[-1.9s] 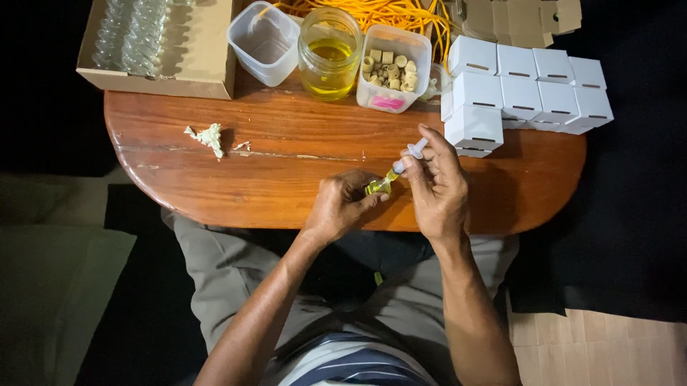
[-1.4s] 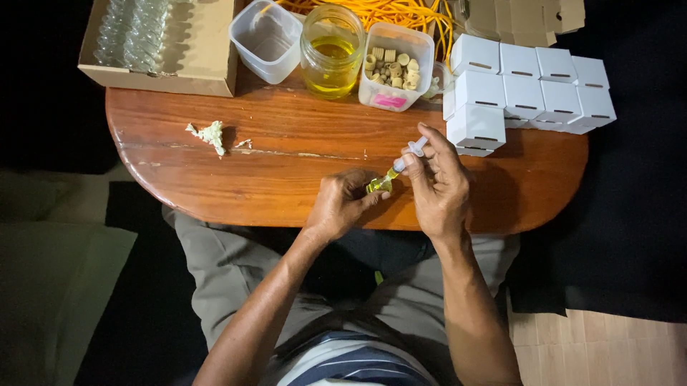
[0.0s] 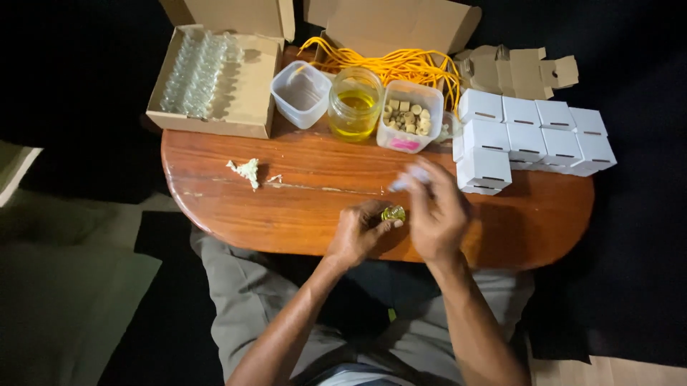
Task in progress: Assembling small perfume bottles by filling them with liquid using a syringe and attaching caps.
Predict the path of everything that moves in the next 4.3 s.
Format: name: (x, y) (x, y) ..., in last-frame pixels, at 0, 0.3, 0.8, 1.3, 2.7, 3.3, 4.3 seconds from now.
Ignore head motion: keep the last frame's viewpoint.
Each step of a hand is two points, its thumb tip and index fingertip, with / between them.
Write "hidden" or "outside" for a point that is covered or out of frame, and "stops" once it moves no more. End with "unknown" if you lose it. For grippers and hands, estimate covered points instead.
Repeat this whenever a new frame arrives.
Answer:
small glass perfume bottle: (393, 214) (394, 215) (395, 215) (394, 194) stops
plastic syringe: (406, 180) (361, 148) (302, 104) stops
left hand: (398, 224)/(394, 211) (386, 229)/(380, 229) (399, 223)/(398, 211) (399, 203)/(395, 191) (404, 202)/(397, 189) (402, 202)/(397, 189) (394, 204)/(396, 191)
right hand: (410, 178)/(415, 160) (296, 94)/(272, 78) (355, 76)/(343, 60) (462, 120)/(451, 121) (441, 130)/(450, 133) (437, 130)/(444, 134) (400, 192)/(401, 187)

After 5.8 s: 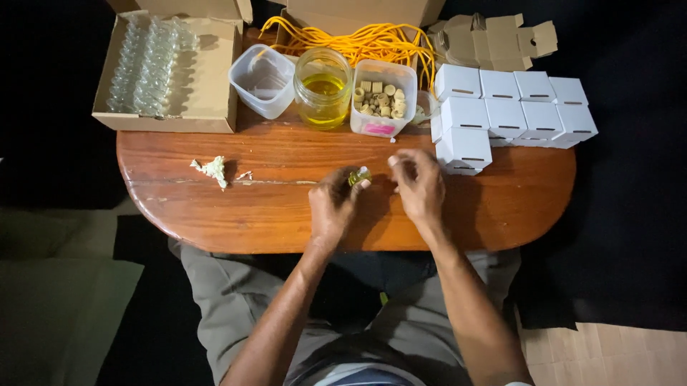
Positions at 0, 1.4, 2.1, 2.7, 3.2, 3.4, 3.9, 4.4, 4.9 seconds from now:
small glass perfume bottle: (357, 177) (361, 175) (365, 178) (361, 176) (304, 141) (303, 140) (357, 180) stops
small white plastic stopper: (364, 170) (365, 166) (366, 167) (366, 168) (305, 135) (304, 134) (331, 150) (360, 168) (354, 173)
crumpled white tissue: (214, 169) (214, 169) (214, 169) (214, 169) (214, 169) (214, 169) (214, 169) (273, 174) (327, 178)
left hand: (370, 183)/(363, 169) (372, 180)/(365, 169) (371, 180)/(366, 172) (365, 182)/(361, 168) (302, 150)/(301, 138) (306, 153)/(298, 136) (348, 185)/(351, 170) (233, 162)/(235, 153) (333, 187)/(326, 166)
right hand: (387, 162)/(394, 155) (409, 142)/(400, 130) (371, 190)/(365, 159) (365, 190)/(363, 156) (356, 181)/(359, 176) (357, 182)/(361, 180) (354, 190)/(360, 161) (361, 180)/(361, 165) (362, 183)/(361, 163)

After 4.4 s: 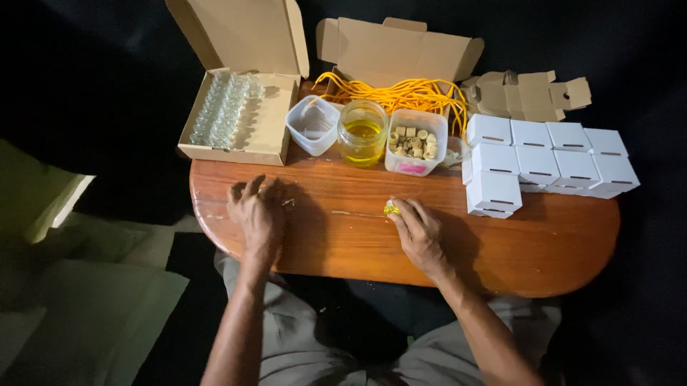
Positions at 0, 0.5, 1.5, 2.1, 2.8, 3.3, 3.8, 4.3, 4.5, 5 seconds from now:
small glass perfume bottle: (392, 209) (391, 213) (397, 210) (398, 207) (410, 247) (348, 181) (371, 191) (402, 225) (397, 221) (362, 187)
crumpled white tissue: (312, 202) (359, 210) (376, 214) (280, 185) stops
left hand: (279, 190)/(281, 182) (364, 218)/(359, 199) (374, 203)/(375, 206) (394, 230)/(397, 188) (400, 248)/(408, 213) (367, 196)/(355, 176) (382, 205)/(373, 188) (406, 238)/(401, 211) (391, 213)/(388, 198) (373, 202)/(366, 183)
right hand: (390, 213)/(390, 200) (391, 217)/(390, 197) (396, 214)/(399, 193) (398, 209)/(408, 184) (411, 199)/(412, 183) (407, 197)/(406, 187) stops

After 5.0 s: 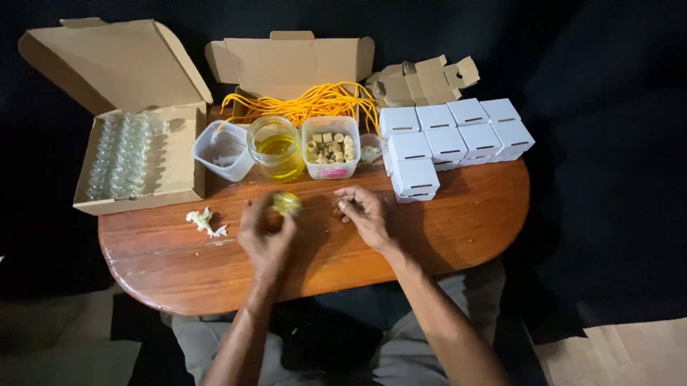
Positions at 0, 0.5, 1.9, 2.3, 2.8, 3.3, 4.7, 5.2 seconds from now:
small glass perfume bottle: (286, 204) (298, 205) (310, 212) (293, 208) (295, 205) (325, 222) (324, 222) (292, 204)
left hand: (301, 216)/(288, 199) (312, 213)/(304, 203) (317, 217)/(306, 203) (306, 216)/(290, 196) (311, 219)/(294, 200) (315, 230)/(309, 205) (327, 228)/(316, 205) (307, 211)/(292, 196)

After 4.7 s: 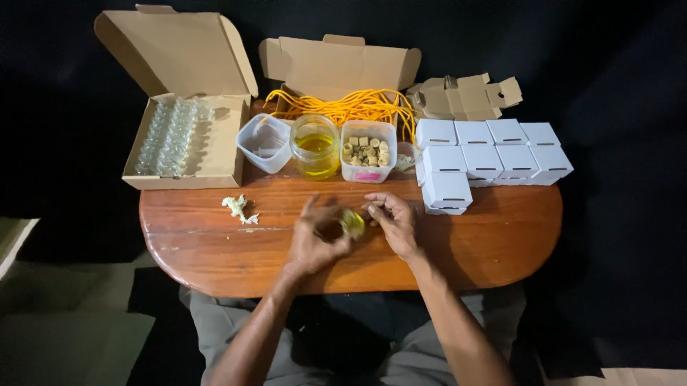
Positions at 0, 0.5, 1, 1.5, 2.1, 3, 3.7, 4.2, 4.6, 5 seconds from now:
small glass perfume bottle: (352, 223) (323, 202) (331, 204) (350, 222) (347, 220) (357, 230) (341, 211) (360, 231) (346, 214) (315, 194)
left hand: (355, 229)/(346, 205) (337, 211)/(324, 195) (340, 213)/(323, 194) (353, 221)/(341, 200) (355, 222)/(347, 200) (358, 236)/(347, 209) (349, 225)/(340, 202) (364, 231)/(355, 220) (349, 229)/(333, 198) (326, 202)/(315, 185)

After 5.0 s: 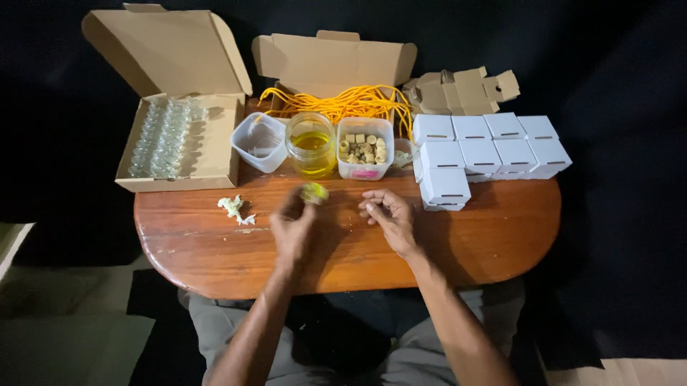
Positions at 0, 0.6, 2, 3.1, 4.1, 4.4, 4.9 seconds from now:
small glass perfume bottle: (313, 193) (322, 196) (357, 226) (323, 196) (333, 203) (348, 220) (351, 218)
left hand: (325, 201)/(313, 183) (344, 219)/(336, 196) (356, 235)/(343, 206) (335, 211)/(320, 188) (341, 216)/(333, 197) (354, 230)/(349, 214) (358, 235)/(343, 191)

